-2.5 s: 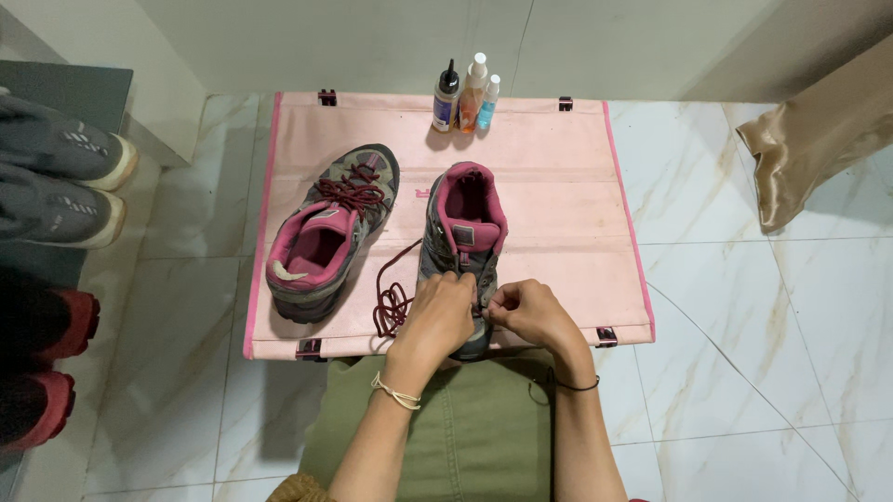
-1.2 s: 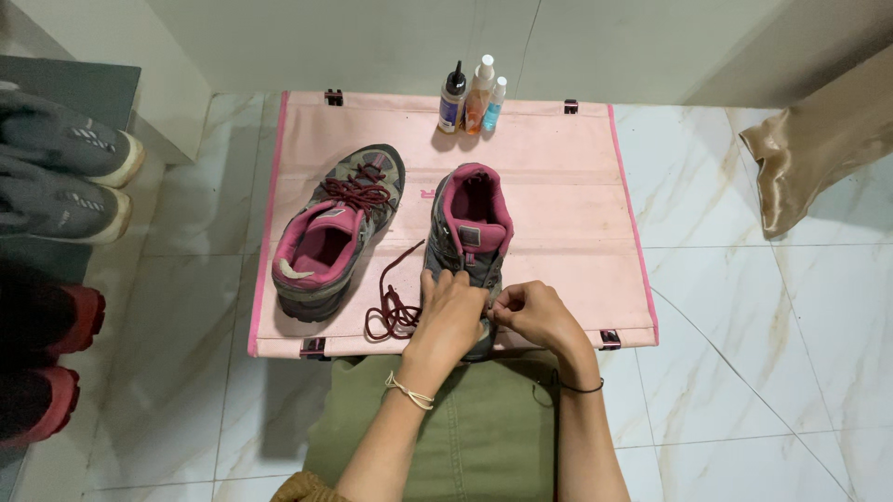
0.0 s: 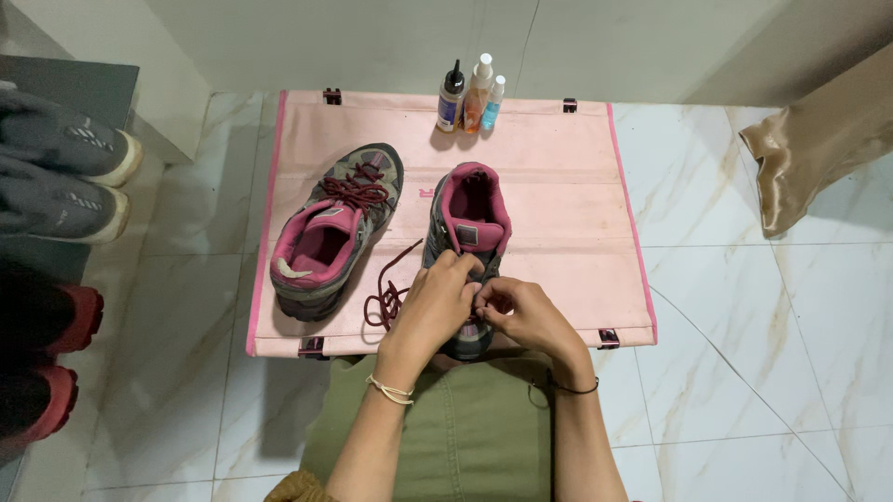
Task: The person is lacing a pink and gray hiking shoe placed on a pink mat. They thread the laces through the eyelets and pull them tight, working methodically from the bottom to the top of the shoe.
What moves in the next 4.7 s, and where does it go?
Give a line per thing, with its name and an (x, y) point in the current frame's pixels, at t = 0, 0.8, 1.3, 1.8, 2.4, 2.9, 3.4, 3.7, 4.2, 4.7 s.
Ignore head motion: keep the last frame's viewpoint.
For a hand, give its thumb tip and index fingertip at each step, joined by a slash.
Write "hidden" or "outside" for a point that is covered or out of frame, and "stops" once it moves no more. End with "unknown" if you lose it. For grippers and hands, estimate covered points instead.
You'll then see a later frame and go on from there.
maroon shoelace: (391, 300) (481, 269) (469, 288) (475, 290) (511, 297) (499, 293) (508, 295) (517, 289) (469, 299) (465, 302)
left hand: (475, 286)/(479, 274) (459, 269)/(460, 264) (452, 269)/(449, 275) (459, 272)/(470, 266) (464, 287)/(466, 272) (453, 269)/(452, 261) (468, 261)/(480, 256) (461, 300)/(462, 298) (445, 314)/(461, 303) (438, 309)/(454, 311)
right hand: (480, 314)/(476, 309) (500, 271)/(506, 258) (471, 305)/(476, 298) (480, 289)/(480, 272) (585, 254)/(593, 241) (512, 263)/(516, 252) (522, 251)/(528, 255) (548, 266)/(588, 239) (464, 321)/(467, 313) (458, 320)/(464, 315)

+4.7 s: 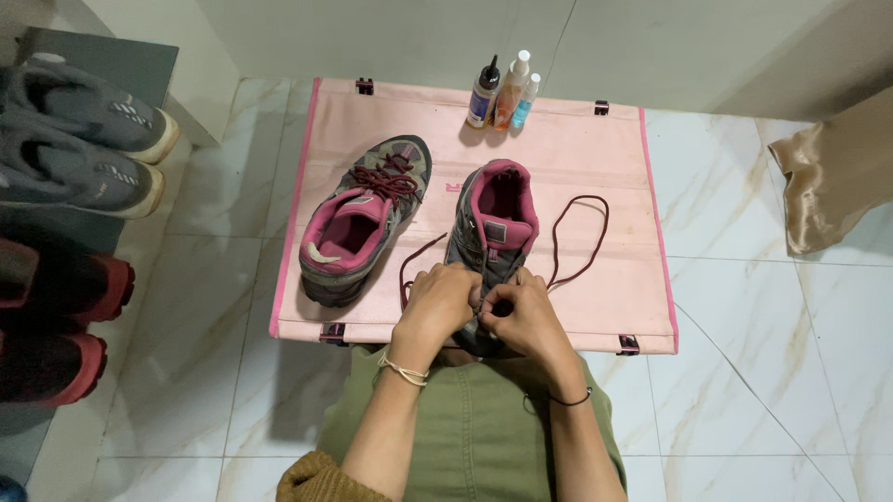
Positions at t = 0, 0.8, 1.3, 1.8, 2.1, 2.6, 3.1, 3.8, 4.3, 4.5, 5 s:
left hand: (460, 304)/(476, 307) (460, 306)/(472, 310) (462, 305)/(475, 310) (458, 304)/(473, 310) (459, 302)/(474, 310) (459, 302)/(472, 310) (460, 306)/(473, 306) (470, 311)/(464, 311) (479, 251)/(477, 244) (470, 226)/(463, 222) (455, 210)/(451, 202)

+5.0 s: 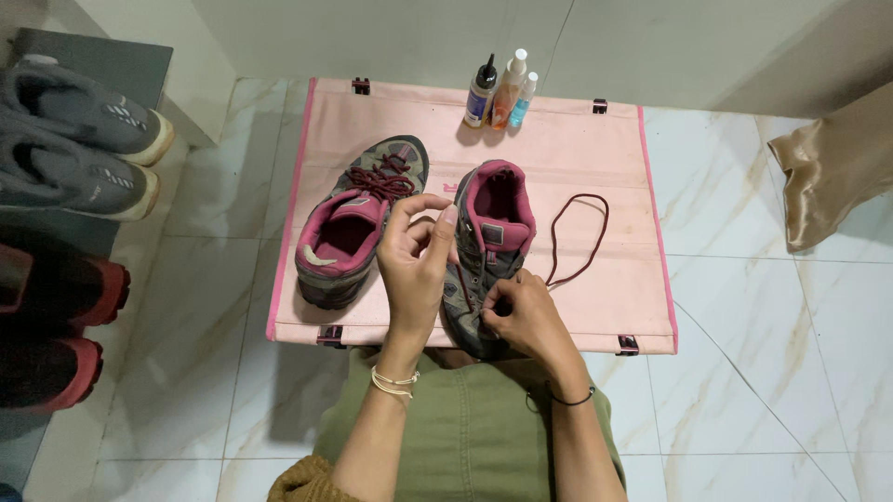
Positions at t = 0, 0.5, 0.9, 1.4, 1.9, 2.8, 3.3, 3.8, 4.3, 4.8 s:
left hand: (451, 211)/(447, 204) (423, 211)/(419, 201) (481, 240)/(482, 227) (463, 297)/(473, 299) (461, 299)/(478, 309) stops

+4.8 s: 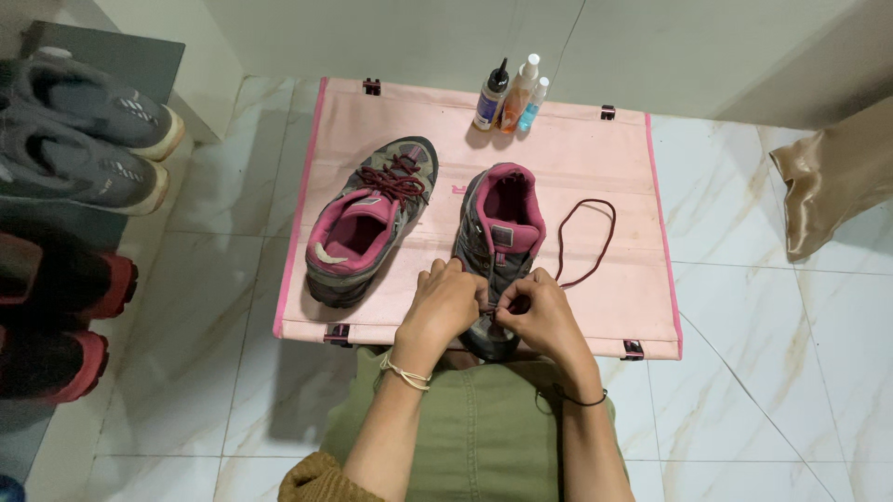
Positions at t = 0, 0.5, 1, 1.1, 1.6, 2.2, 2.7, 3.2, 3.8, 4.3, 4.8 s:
left hand: (472, 299)/(481, 310) (471, 300)/(482, 311) (471, 301)/(480, 311) (470, 301)/(481, 312) (462, 307)/(483, 308) (465, 305)/(484, 301) (457, 286)/(468, 270) (450, 238)/(457, 235) (463, 249)/(458, 239) (474, 304)/(483, 312) (468, 309)/(481, 317)

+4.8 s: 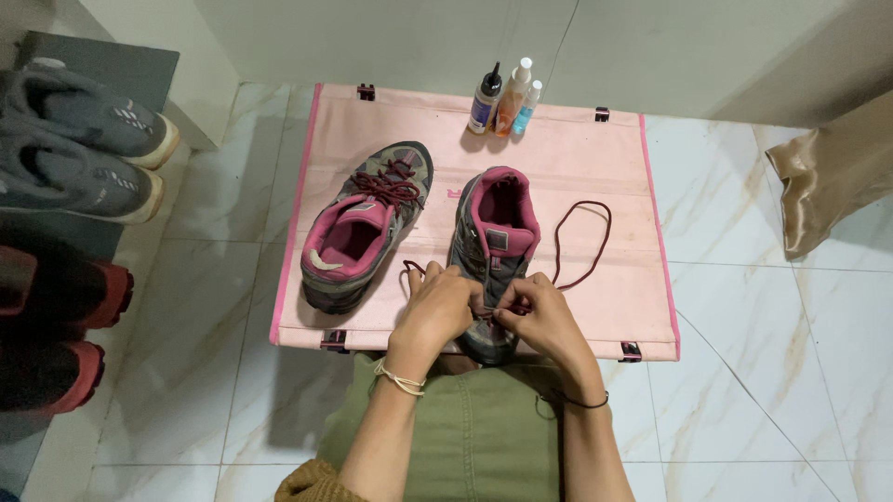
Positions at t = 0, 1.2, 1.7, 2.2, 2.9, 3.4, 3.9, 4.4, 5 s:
maroon shoelace: (491, 308) (517, 295) (483, 306) (484, 307) (482, 308) (488, 306) stops
left hand: (465, 313)/(478, 320) (455, 313)/(482, 315) (471, 311)/(471, 319) (471, 311)/(470, 318) (454, 321)/(469, 292) (461, 309)/(474, 295) (468, 309)/(476, 315) (471, 308)/(484, 313) (476, 309)/(489, 311)
right hand: (496, 317)/(501, 311) (508, 303)/(508, 280) (487, 321)/(482, 310) (486, 322)/(489, 314) (488, 322)/(486, 314) (495, 317)/(497, 310) (492, 317)/(492, 312) (490, 323)/(488, 313) (492, 321)/(493, 318)

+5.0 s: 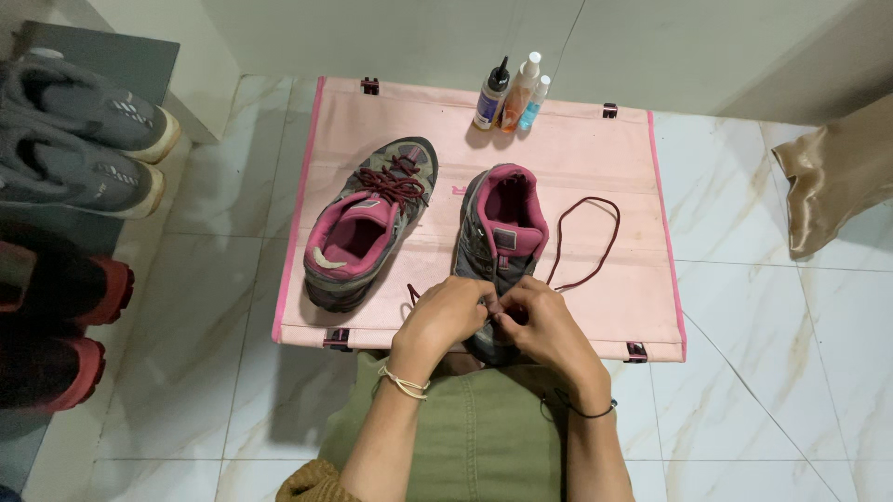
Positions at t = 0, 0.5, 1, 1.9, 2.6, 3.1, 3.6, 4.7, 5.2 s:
left hand: (482, 307)/(494, 309) (482, 310)/(493, 311) (477, 309)/(483, 319) (465, 301)/(478, 306) (479, 308)/(495, 311) stops

